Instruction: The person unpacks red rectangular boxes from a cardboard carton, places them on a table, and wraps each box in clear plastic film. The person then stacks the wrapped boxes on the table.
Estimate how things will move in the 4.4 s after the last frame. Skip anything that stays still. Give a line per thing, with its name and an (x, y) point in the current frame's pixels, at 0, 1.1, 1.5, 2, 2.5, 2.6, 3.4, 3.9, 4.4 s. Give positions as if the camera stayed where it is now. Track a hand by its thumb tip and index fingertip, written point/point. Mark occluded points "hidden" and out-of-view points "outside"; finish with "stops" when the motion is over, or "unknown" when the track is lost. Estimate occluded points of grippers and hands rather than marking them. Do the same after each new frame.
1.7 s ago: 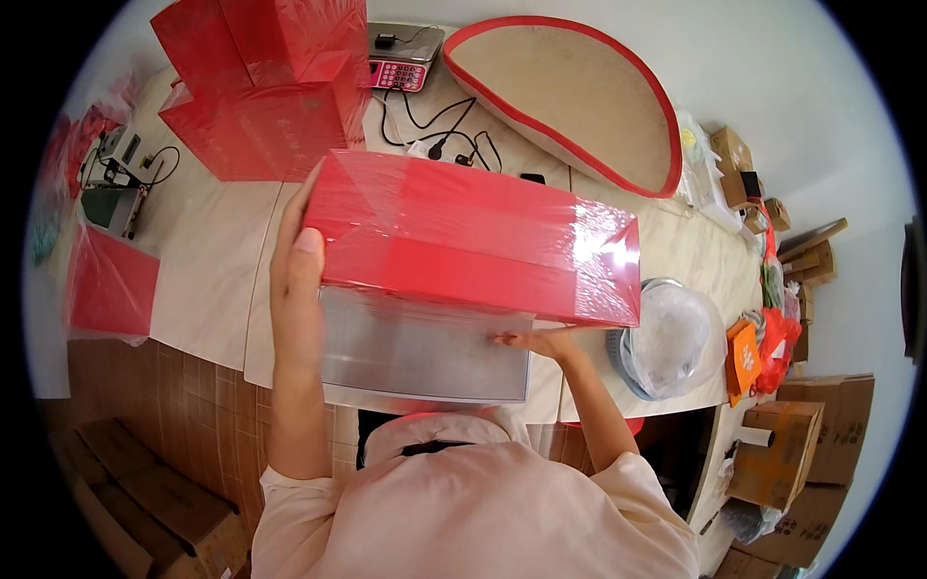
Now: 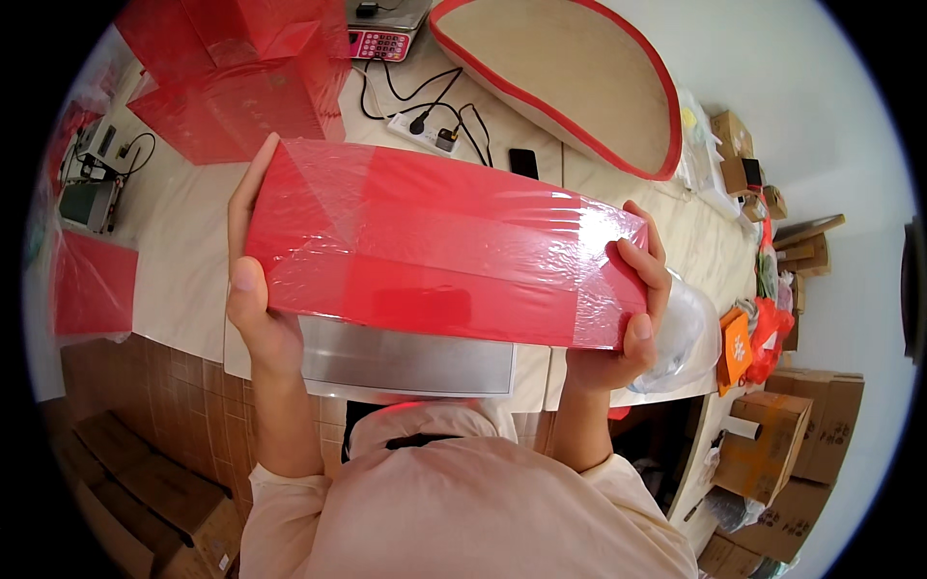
red gift box wrapped in clear film: (446, 249) (384, 253) (328, 271) (382, 275) (371, 292) (382, 288) (464, 288) (327, 299) (354, 286)
left hand: (211, 286)/(271, 143) (284, 322)/(300, 295) (275, 325)/(289, 310) (198, 318)/(218, 283) (202, 294)/(228, 244) (216, 294)/(233, 241) (297, 298)/(306, 255) (168, 319)/(184, 288) (174, 286)/(190, 257)
right hand: (649, 316)/(619, 237) (488, 320)/(430, 146) (387, 306)/(312, 127) (560, 380)/(637, 171) (538, 363)/(572, 253) (532, 363)/(573, 252) (644, 330)/(664, 282) (469, 318)/(503, 249) (515, 327)/(550, 256)

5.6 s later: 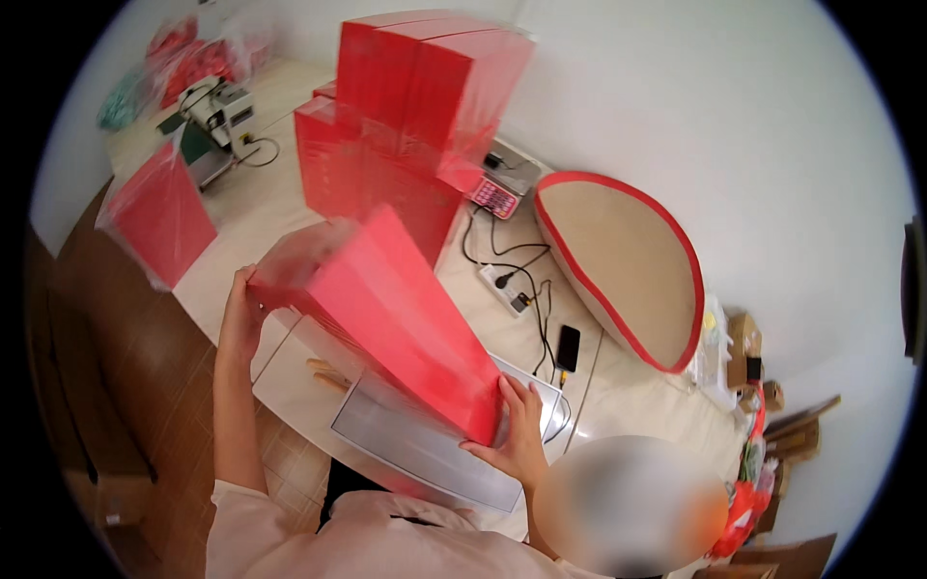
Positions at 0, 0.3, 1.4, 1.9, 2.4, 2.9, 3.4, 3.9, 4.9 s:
red gift box wrapped in clear film: (384, 326) (458, 351) (535, 390) (513, 384) (512, 384) (516, 384) (506, 384) (441, 367) (482, 349)
left hand: (250, 268)/(267, 278) (366, 294)/(377, 251) (420, 337)/(422, 282) (429, 343)/(423, 283) (420, 345)/(421, 285) (422, 341)/(423, 289) (407, 337)/(415, 295) (340, 303)/(367, 278) (346, 296)/(367, 271)
right hand: (464, 444)/(508, 378) (484, 455)/(545, 397) (620, 469)/(618, 408) (640, 441)/(635, 399) outside/(712, 577) outside/(763, 551) (730, 558)/(738, 538) (579, 473)/(589, 450) (523, 435)/(565, 376)

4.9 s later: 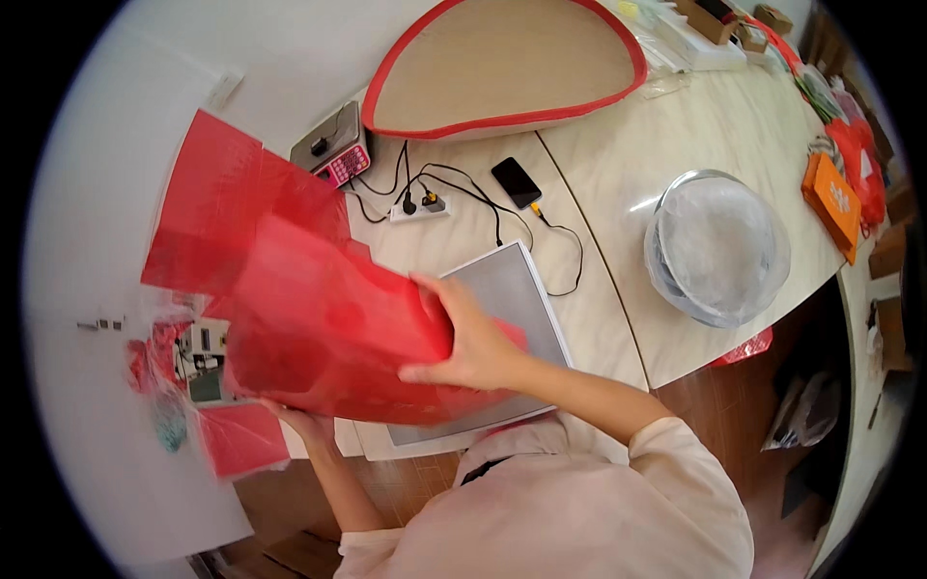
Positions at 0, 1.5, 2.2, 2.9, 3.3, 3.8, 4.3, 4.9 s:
red gift box wrapped in clear film: (348, 330) (308, 459) (284, 471) (300, 427) (307, 481) (310, 462) (322, 475) (340, 485)
left hand: (259, 398)/(274, 359) (339, 532)/(312, 502) unknown
right hand: (409, 378)/(419, 274) (327, 395)/(331, 389) (274, 396)/(270, 378) (185, 372)/(222, 382) (204, 436)/(224, 446) (194, 440)/(208, 445) (282, 410)/(280, 428) (525, 417)/(488, 422)

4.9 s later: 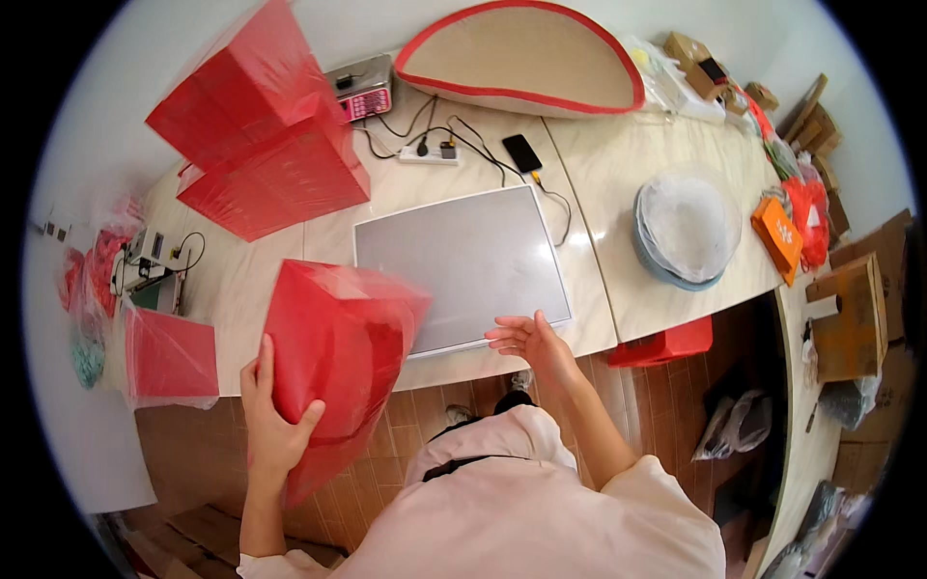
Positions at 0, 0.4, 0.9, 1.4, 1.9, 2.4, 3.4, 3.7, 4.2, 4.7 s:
red gift box wrapped in clear film: (336, 362) (376, 356) (394, 294) (415, 322) (536, 301) (545, 313) (384, 254) (479, 209) (548, 210) (476, 258)
left hand: (323, 407)/(264, 341) (376, 399)/(338, 325) (406, 344)/(381, 260) (493, 365)/(505, 298) (603, 387)/(625, 335) (504, 239)/(524, 224) (376, 328)/(391, 312) (417, 320)/(433, 266) (530, 269)/(478, 231) (485, 303)/(506, 305)
right hand: (541, 309)/(497, 321) (586, 288)/(543, 296) (598, 248)/(557, 259) (532, 362)/(486, 266) (608, 402)/(636, 325) (618, 381)/(615, 307) (409, 198)/(402, 156) (586, 145)/(557, 150) (601, 155)/(574, 174) (450, 196)/(470, 205)

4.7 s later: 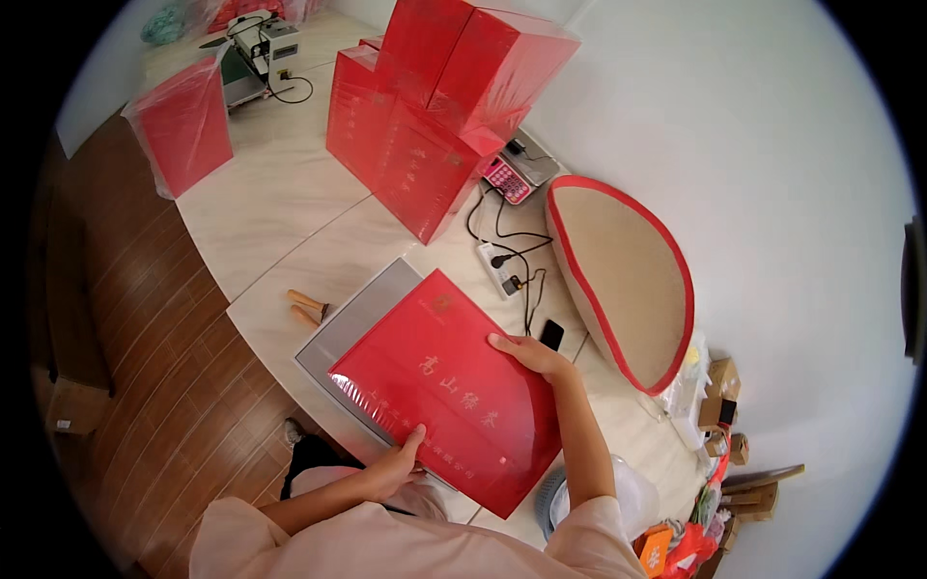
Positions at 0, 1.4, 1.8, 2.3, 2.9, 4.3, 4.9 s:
red gift box wrapped in clear film: (452, 391) (418, 372) (424, 385) (448, 344) (456, 355) (386, 345) (448, 350)
left hand: (423, 427)/(430, 437) (353, 305)/(349, 291) (359, 328)/(355, 306) (396, 281)/(389, 271) (322, 265)/(345, 279) (313, 271)/(316, 276) (396, 299)/(396, 271)
right hand: (491, 338)/(490, 352) (490, 428)/(497, 423) (496, 447)/(502, 444) (522, 396)/(518, 397) (554, 469)/(535, 446) (470, 397)/(472, 393) (536, 411)/(523, 411)

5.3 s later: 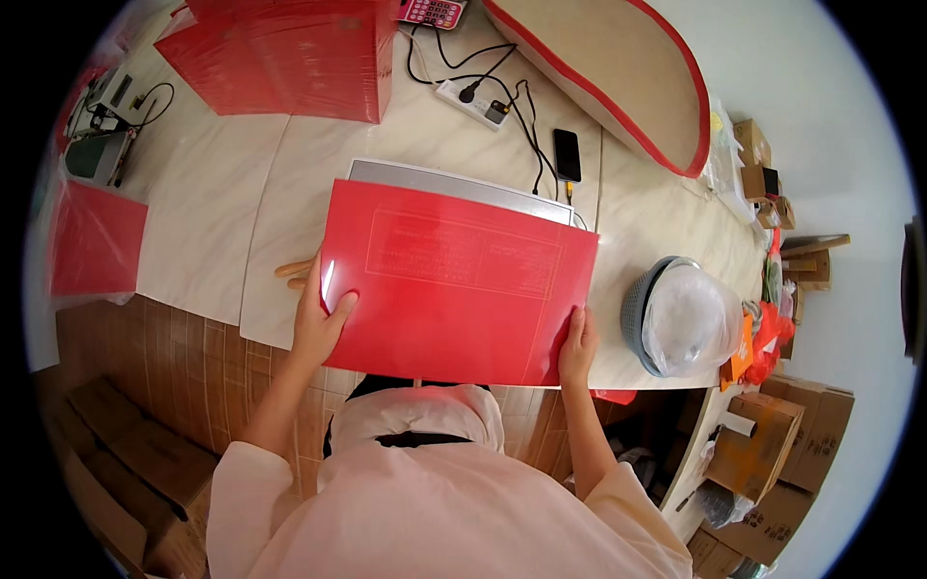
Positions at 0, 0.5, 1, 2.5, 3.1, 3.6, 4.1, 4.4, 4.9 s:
red gift box wrapped in clear film: (456, 285) (437, 348) (436, 300) (449, 363) (445, 347) (213, 269) (152, 216) (172, 213) (190, 233)
left hand: (354, 291)/(328, 245) (314, 334)/(312, 296) (310, 290)/(315, 258) (351, 411)/(364, 387) (249, 372)/(280, 325) (123, 328)/(157, 257) (134, 286)/(117, 250) (158, 287)/(134, 244) (195, 290)/(186, 287)
right hand: (578, 309)/(570, 300) (570, 371)/(572, 343) (572, 325)/(571, 298) (518, 363)/(524, 328) (478, 370)/(478, 313) (269, 137)/(285, 116) (204, 159)/(215, 134) (212, 218)/(219, 179) (481, 239)/(499, 210)

